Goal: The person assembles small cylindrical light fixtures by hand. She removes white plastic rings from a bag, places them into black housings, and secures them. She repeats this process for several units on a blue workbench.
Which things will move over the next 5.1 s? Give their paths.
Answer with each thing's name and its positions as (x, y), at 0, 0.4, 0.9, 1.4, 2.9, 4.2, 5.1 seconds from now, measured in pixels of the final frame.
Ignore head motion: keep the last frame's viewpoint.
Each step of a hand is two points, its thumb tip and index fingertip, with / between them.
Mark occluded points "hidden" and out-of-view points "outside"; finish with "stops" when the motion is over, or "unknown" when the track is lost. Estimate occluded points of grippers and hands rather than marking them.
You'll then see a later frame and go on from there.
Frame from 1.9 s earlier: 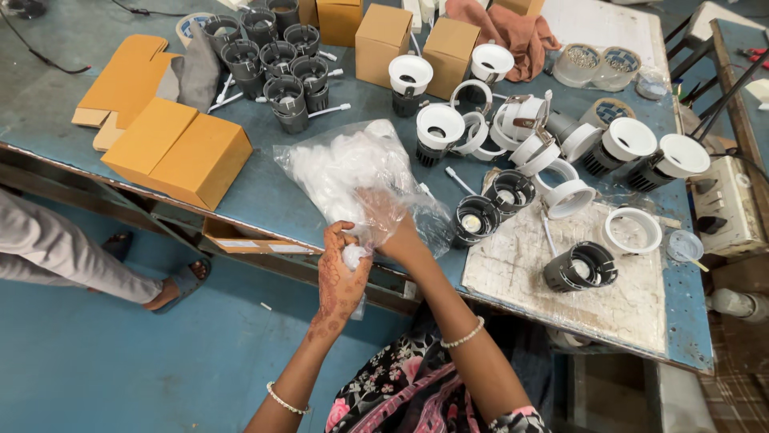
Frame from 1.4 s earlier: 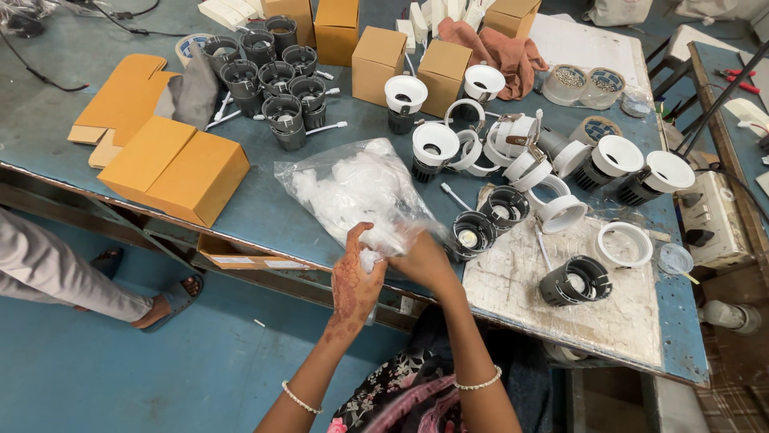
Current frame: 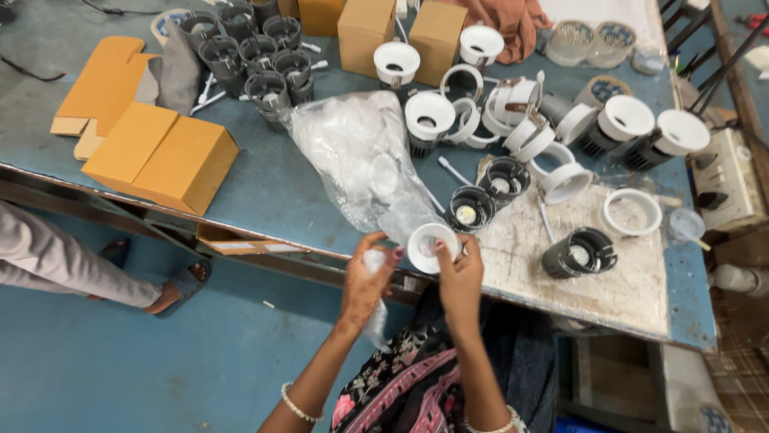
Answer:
bunch of crumpled plastic wrappers: (375, 289) (403, 326) (412, 339) (418, 321) (430, 325) (435, 256) (451, 295)
white reflector cone: (433, 248) (463, 293) (477, 312) (487, 299) (464, 293) (523, 292) (569, 266)
black cylindrical light housing: (469, 210) (469, 210) (469, 210) (469, 210) (469, 210) (471, 213) (510, 261)
small clear plastic wrapper: (411, 224) (435, 251) (463, 278) (485, 284) hidden hidden hidden
left hand: (400, 253)/(392, 244) (432, 282)/(439, 284) (436, 294)/(444, 291) (448, 289)/(445, 291) (457, 286)/(448, 274) (479, 240)/(456, 203) (498, 293)/(495, 244)
right hand: (439, 244)/(442, 239) (468, 283)/(462, 286) (489, 307)/(476, 309) (490, 297)/(480, 306) (452, 322)/(472, 282) (545, 308)/(519, 296) (579, 286)/(569, 272)

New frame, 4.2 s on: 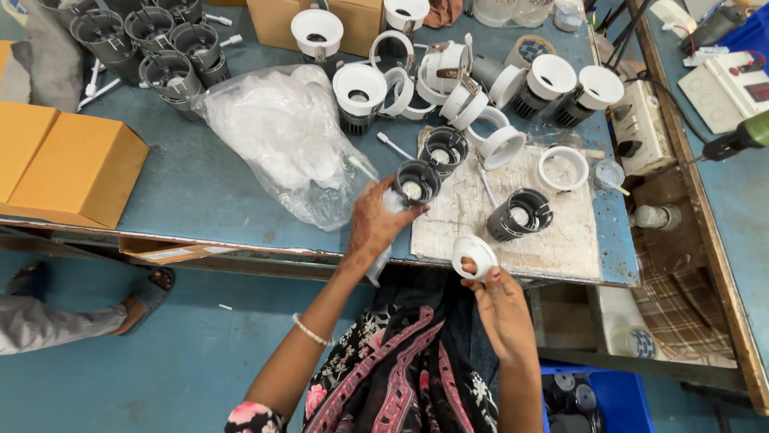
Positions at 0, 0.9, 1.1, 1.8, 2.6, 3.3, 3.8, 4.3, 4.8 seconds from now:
bunch of crumpled plastic wrappers: (387, 235) (407, 270) (407, 272) (384, 256) stops
white reflector cone: (473, 257) (511, 226) (513, 230) (495, 231) (456, 225) stops
black cylindrical light housing: (415, 186) (458, 230) (457, 230) (447, 233) (439, 237) stops
left hand: (428, 212)/(401, 178) (451, 262)/(443, 214) (452, 261)/(440, 213) (426, 262)/(439, 217) (421, 260)/(443, 223) stops
right hand: (495, 269)/(470, 262) (522, 245)/(513, 233) (525, 246)/(517, 234) (503, 247)/(499, 234) (474, 257)/(453, 237) (480, 255)/(459, 238) (477, 260)/(454, 241) stops

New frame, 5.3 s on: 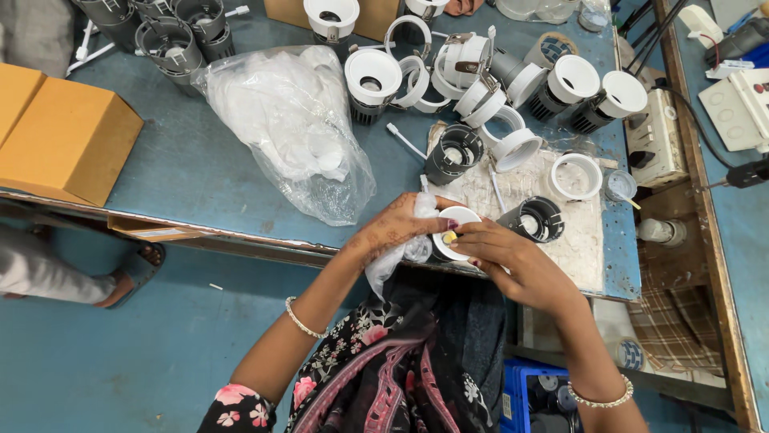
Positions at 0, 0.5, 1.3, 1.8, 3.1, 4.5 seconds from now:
bunch of crumpled plastic wrappers: (396, 250) (401, 251) (408, 260) (335, 215) (362, 318) (350, 309)
white reflector cone: (457, 232) (457, 233) (454, 237) (451, 238) (393, 158) (393, 158)
black cylindrical light housing: (447, 244) (449, 245) (448, 250) (435, 246) (388, 181) (388, 181)
white reflector cone: hidden hidden hidden hidden (424, 285) (404, 287)
small clear plastic wrapper: hidden hidden hidden hidden (420, 258) (445, 279)
left hand: (454, 226)/(465, 211) (449, 223)/(460, 211) (442, 214)/(450, 216) (341, 202)/(339, 178) (415, 294)/(418, 262) (400, 293)/(400, 269)
right hand: (486, 264)/(455, 245) (477, 249)/(461, 230) (475, 238)/(482, 210) (465, 240)/(450, 246) (432, 324)/(415, 269) (481, 262)/(486, 264)

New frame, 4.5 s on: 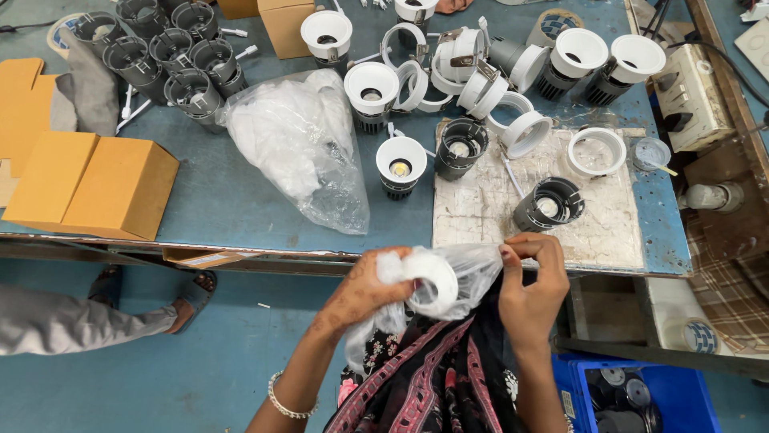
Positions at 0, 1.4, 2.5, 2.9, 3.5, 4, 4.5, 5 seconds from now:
bunch of crumpled plastic wrappers: (379, 310) (391, 273) (484, 262) (460, 268) stops
white reflector cone: (429, 284) (446, 261) (716, 272) (619, 227) (588, 209) (534, 206) (524, 211) (525, 216)
black cylindrical light housing: (549, 206) (549, 206) (543, 207) (512, 218) (517, 219) (508, 223) (505, 226) (505, 229)
small clear plastic wrapper: (469, 272) (431, 230) hidden hidden hidden hidden hidden hidden
left hand: (425, 290)/(424, 267) (413, 249)/(398, 249) (542, 240)/(529, 188) (506, 256)/(496, 199) (506, 254)/(501, 206) (496, 255)/(502, 206) stops
right hand: (502, 250)/(508, 252) (469, 268)/(463, 271) outside/(753, 286) (620, 259)/(628, 229) (613, 221)/(616, 213) (536, 241)/(532, 221) (543, 243)/(520, 223) (558, 251)/(521, 229)

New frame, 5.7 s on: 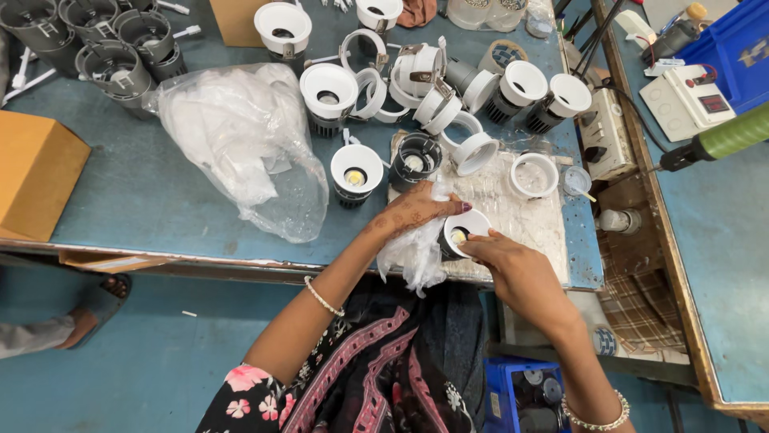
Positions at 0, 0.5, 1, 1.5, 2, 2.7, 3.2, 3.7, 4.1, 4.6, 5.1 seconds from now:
bunch of crumpled plastic wrappers: (415, 250) (421, 257) (416, 255) (418, 257) (416, 254) (418, 261) (461, 162) (410, 306) (369, 333) (368, 343) (370, 337)
white reflector cone: (466, 231) (463, 229) (464, 223) (461, 219) (458, 216) (496, 235) (510, 265) (537, 287) (502, 293) (450, 273) (432, 263)
black cylindrical light housing: (454, 244) (454, 242) (444, 240) (444, 240) (445, 241) (469, 220) (523, 239) (520, 275) (467, 334) (425, 283) (416, 284)
white trim ring with spring clips: (475, 153) (475, 153) (475, 153) (475, 153) (475, 153) (475, 153) (476, 139) (438, 237) (413, 280) (405, 289) (403, 293)
left hand: (468, 207)/(450, 200) (459, 205)/(450, 218) (430, 203)/(432, 196) (423, 201)/(426, 193) (428, 205)/(420, 219) (442, 211)/(445, 201) (481, 135)/(471, 125) (447, 238)/(423, 242) (398, 268)/(378, 284) (401, 278)/(389, 285) (390, 262)/(376, 281)
right hand: (493, 259)/(466, 244) (478, 258)/(462, 241) (558, 198)/(573, 126) (427, 198)/(445, 153) (449, 225)/(457, 212) (485, 232)/(510, 212) (550, 255)/(524, 229) (567, 275)/(519, 253) (508, 319)/(471, 288) (424, 283)/(455, 245) (403, 282)/(453, 244)

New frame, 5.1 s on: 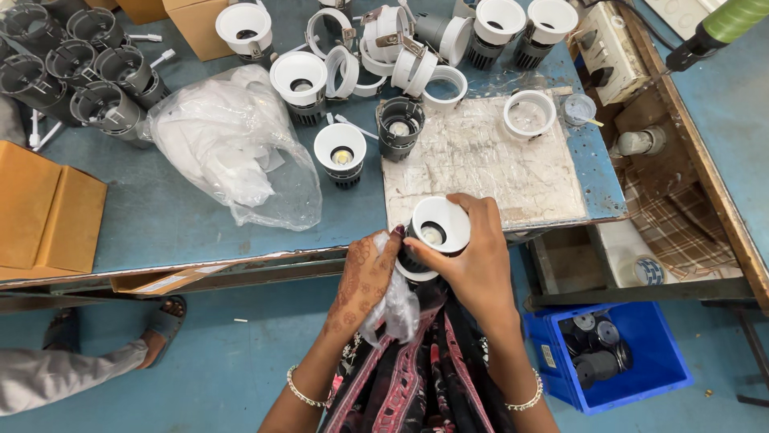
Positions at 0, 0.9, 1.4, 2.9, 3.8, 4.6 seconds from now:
bunch of crumpled plastic wrappers: (394, 307) (386, 287) (404, 285) (393, 281) (385, 274) (399, 274)
white reflector cone: (440, 225) (419, 209) (423, 212) (398, 222) (409, 211) (407, 200)
black cylindrical light housing: (424, 247) (408, 231) (414, 230) (401, 232) (409, 219) (408, 209)
white trim ring with spring clips: (415, 259) (401, 240) (404, 233) (407, 227) (409, 213) (407, 202)
left hand: (398, 232)/(391, 253) (385, 231)/(385, 209) (391, 228)/(392, 211) (372, 224)/(380, 212) (384, 208)/(379, 208) (389, 211)/(384, 212)
right hand: (409, 247)/(451, 200) (404, 238)/(434, 188) (397, 234)/(445, 196) (419, 235)/(426, 215) (436, 209)/(434, 203) (423, 227)/(419, 174)

